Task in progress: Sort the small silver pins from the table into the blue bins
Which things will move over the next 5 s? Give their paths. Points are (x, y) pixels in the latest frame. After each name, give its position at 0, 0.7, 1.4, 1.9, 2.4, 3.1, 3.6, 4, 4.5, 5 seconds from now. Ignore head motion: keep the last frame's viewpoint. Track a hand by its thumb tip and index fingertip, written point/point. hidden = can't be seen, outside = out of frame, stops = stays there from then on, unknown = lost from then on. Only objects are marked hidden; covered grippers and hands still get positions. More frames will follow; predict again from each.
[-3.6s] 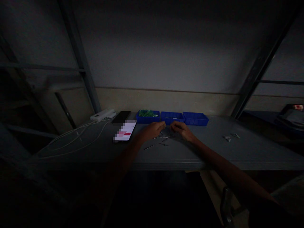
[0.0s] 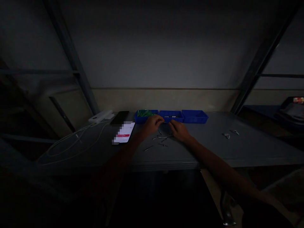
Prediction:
small silver pin: (167, 122) (164, 123) (165, 123) (193, 112) hidden hidden hidden hidden hidden hidden
small silver pin: hidden hidden hidden hidden (165, 126) (170, 129) (171, 129) (166, 129) (170, 128) (171, 129)
left hand: (162, 121)/(164, 122) (162, 120)/(160, 126) (162, 122)/(161, 127) (157, 132)/(158, 132) (163, 124)/(163, 127) (167, 127)/(167, 129) (169, 128)/(170, 130) (164, 125)/(165, 128) (167, 127)/(168, 128) (168, 128)/(170, 129)
right hand: (168, 124)/(168, 127) (167, 127)/(166, 126) (167, 125)/(167, 126) (192, 111)/(193, 113) (174, 129)/(173, 128) (174, 132)/(173, 132) (174, 133)/(172, 131) (176, 134)/(171, 130) (171, 133)/(171, 132) (171, 134)/(171, 134)

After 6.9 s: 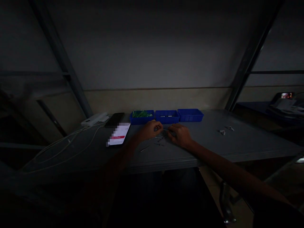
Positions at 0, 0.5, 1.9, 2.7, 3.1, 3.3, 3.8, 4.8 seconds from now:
small silver pin: (165, 130) (166, 129) (164, 129) (168, 127) (167, 126) (166, 126) (166, 125) (173, 121)
right hand: (168, 132)/(169, 133) (168, 131)/(169, 132) (168, 131)/(169, 134) (172, 128)/(172, 134) (172, 127)/(172, 133) (169, 128)/(169, 130) (170, 128)/(170, 130) (175, 123)/(175, 123)

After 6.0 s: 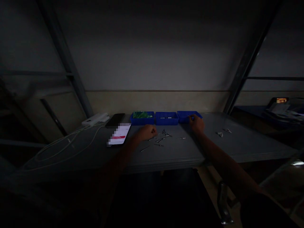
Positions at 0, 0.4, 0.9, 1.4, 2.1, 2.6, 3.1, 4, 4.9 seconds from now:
small silver pin: hidden hidden (159, 128) (159, 127) (165, 128) stops
left hand: (156, 134)/(156, 135) (157, 130)/(157, 130) (158, 128)/(158, 127) (157, 127)/(159, 125) (161, 128)/(165, 126) (164, 128)/(166, 127) (161, 127)/(163, 126) stops
right hand: (189, 116)/(190, 117) (187, 116)/(189, 117) (186, 117)/(188, 118) (186, 118)/(188, 118) (165, 132)/(165, 131) (167, 130)/(166, 130) stops

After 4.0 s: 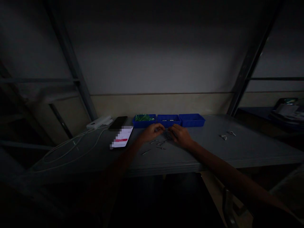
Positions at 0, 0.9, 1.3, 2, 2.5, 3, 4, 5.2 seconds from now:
small silver pin: (166, 129) (166, 129) (167, 129) (166, 129) (166, 130) (166, 129) (167, 129) (193, 116)
left hand: (163, 131)/(164, 131) (162, 130)/(165, 131) (162, 130)/(164, 129) (162, 130)/(163, 132) (162, 129)/(162, 132) (163, 129)/(163, 132) (163, 130)/(164, 130) (160, 141)/(160, 139)
right hand: (169, 132)/(167, 132) (169, 131)/(168, 132) (169, 131)/(169, 132) (169, 131)/(169, 132) (169, 131)/(169, 132) (169, 131)/(169, 131) (170, 130)/(169, 131) (192, 117)/(193, 117)

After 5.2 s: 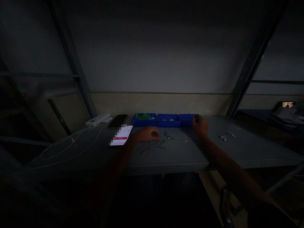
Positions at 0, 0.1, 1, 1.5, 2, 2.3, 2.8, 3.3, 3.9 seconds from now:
left hand: (159, 140)/(159, 138) (159, 141)/(159, 139) (161, 132)/(162, 134) (160, 130)/(161, 131) (159, 130)/(161, 131) (158, 131)/(160, 131) (159, 131)/(162, 131) (159, 132)/(161, 132) (159, 130)/(162, 128)
right hand: (192, 117)/(193, 117) (195, 116)/(196, 117) (166, 134)/(166, 133) (168, 131)/(168, 132) stops

